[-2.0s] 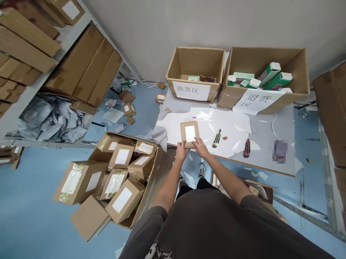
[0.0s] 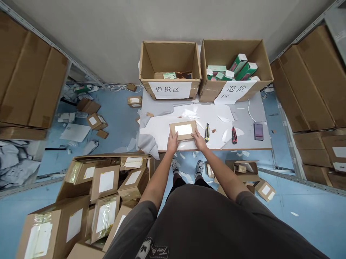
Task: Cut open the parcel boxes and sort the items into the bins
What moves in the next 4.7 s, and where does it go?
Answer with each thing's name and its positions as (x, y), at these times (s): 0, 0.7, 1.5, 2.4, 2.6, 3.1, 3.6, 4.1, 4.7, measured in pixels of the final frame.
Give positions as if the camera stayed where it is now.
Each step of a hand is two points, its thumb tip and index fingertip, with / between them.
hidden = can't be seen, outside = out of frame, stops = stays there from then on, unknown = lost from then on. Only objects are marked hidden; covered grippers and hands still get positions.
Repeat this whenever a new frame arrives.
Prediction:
small taped cardboard parcel with white label: (183, 130) (186, 137) (188, 132) (186, 130) (187, 130) (188, 134) (188, 130) (188, 126) (188, 134)
left hand: (180, 141)/(177, 132) (181, 142)/(179, 128) (180, 130)/(177, 123) (176, 129)/(176, 124) (178, 128)/(175, 122) (182, 139)/(180, 128) (181, 132)/(178, 124) (183, 136)/(180, 128) (179, 131)/(176, 125)
right hand: (195, 140)/(191, 134) (194, 134)/(194, 129) (200, 129)/(198, 123) (198, 129)/(194, 124) (198, 127)/(195, 124) (197, 142)/(197, 132) (200, 129)/(197, 124) (198, 135)/(196, 128) (198, 128)/(194, 125)

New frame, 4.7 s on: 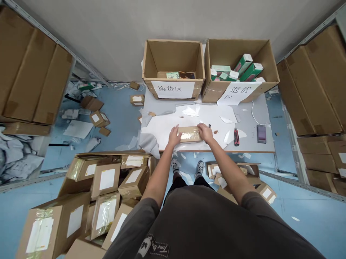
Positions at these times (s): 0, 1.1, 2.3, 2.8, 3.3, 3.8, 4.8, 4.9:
small taped cardboard parcel with white label: (189, 135) (184, 132) stops
yellow and black utility knife: (210, 127) (210, 127) (211, 126) (159, 129) hidden hidden hidden hidden
left hand: (180, 131)/(178, 125) (182, 143)/(180, 136) (182, 140)/(175, 124) (186, 139)/(178, 123) stops
right hand: (200, 129)/(196, 126) (188, 136)/(186, 125) (207, 131)/(209, 127) (181, 126)/(181, 120) (180, 134)/(180, 120) (181, 132)/(182, 123) stops

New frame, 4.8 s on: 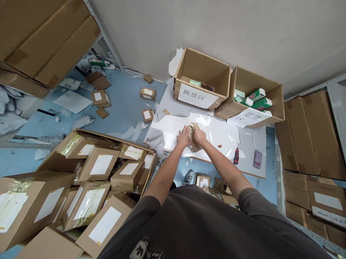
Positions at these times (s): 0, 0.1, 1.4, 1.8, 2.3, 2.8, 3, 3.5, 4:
yellow and black utility knife: hidden hidden (206, 152) (211, 154) (219, 143) (211, 143) (210, 143) (213, 150) (216, 151)
left hand: (193, 146)/(189, 127) (194, 146)/(189, 127) (193, 146)/(188, 127) (194, 145)/(193, 131) (196, 150)/(200, 145) (201, 146)/(203, 139) (200, 146)/(202, 139) (200, 147)/(203, 138) (200, 140)/(204, 135)
right hand: (192, 136)/(194, 127) (192, 136)/(194, 127) (208, 156)/(204, 149) (212, 156)/(209, 151) (216, 143)/(215, 143) (210, 144)/(210, 146) (209, 143)/(210, 145) (208, 146)/(211, 150) (213, 147)/(212, 152)

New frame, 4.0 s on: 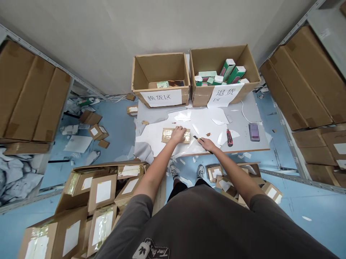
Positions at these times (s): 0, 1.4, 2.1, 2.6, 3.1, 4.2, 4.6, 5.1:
small taped cardboard parcel with white label: (176, 135) (176, 135) (170, 135) (167, 135) (166, 136) stops
yellow and black utility knife: (201, 142) (201, 133) (189, 131) (182, 130) (190, 140) (190, 149) (187, 142) (187, 138)
left hand: (183, 137)/(185, 131) (185, 135)/(186, 132) (169, 140)/(164, 133) (169, 144)/(173, 141) (172, 146)/(173, 135) (174, 140)/(173, 134) (174, 136)/(176, 131) (172, 139)/(175, 133)
right hand: (198, 139)/(200, 144) (199, 135)/(200, 134) unknown

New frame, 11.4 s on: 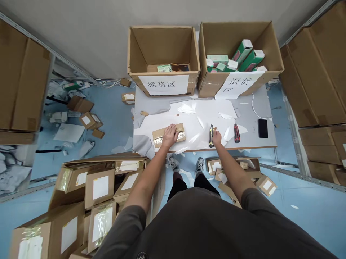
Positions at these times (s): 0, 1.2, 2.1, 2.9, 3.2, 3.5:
left hand: (178, 132)/(178, 128) (155, 130)/(158, 129) (173, 138)/(173, 144) (177, 146)/(177, 147) stops

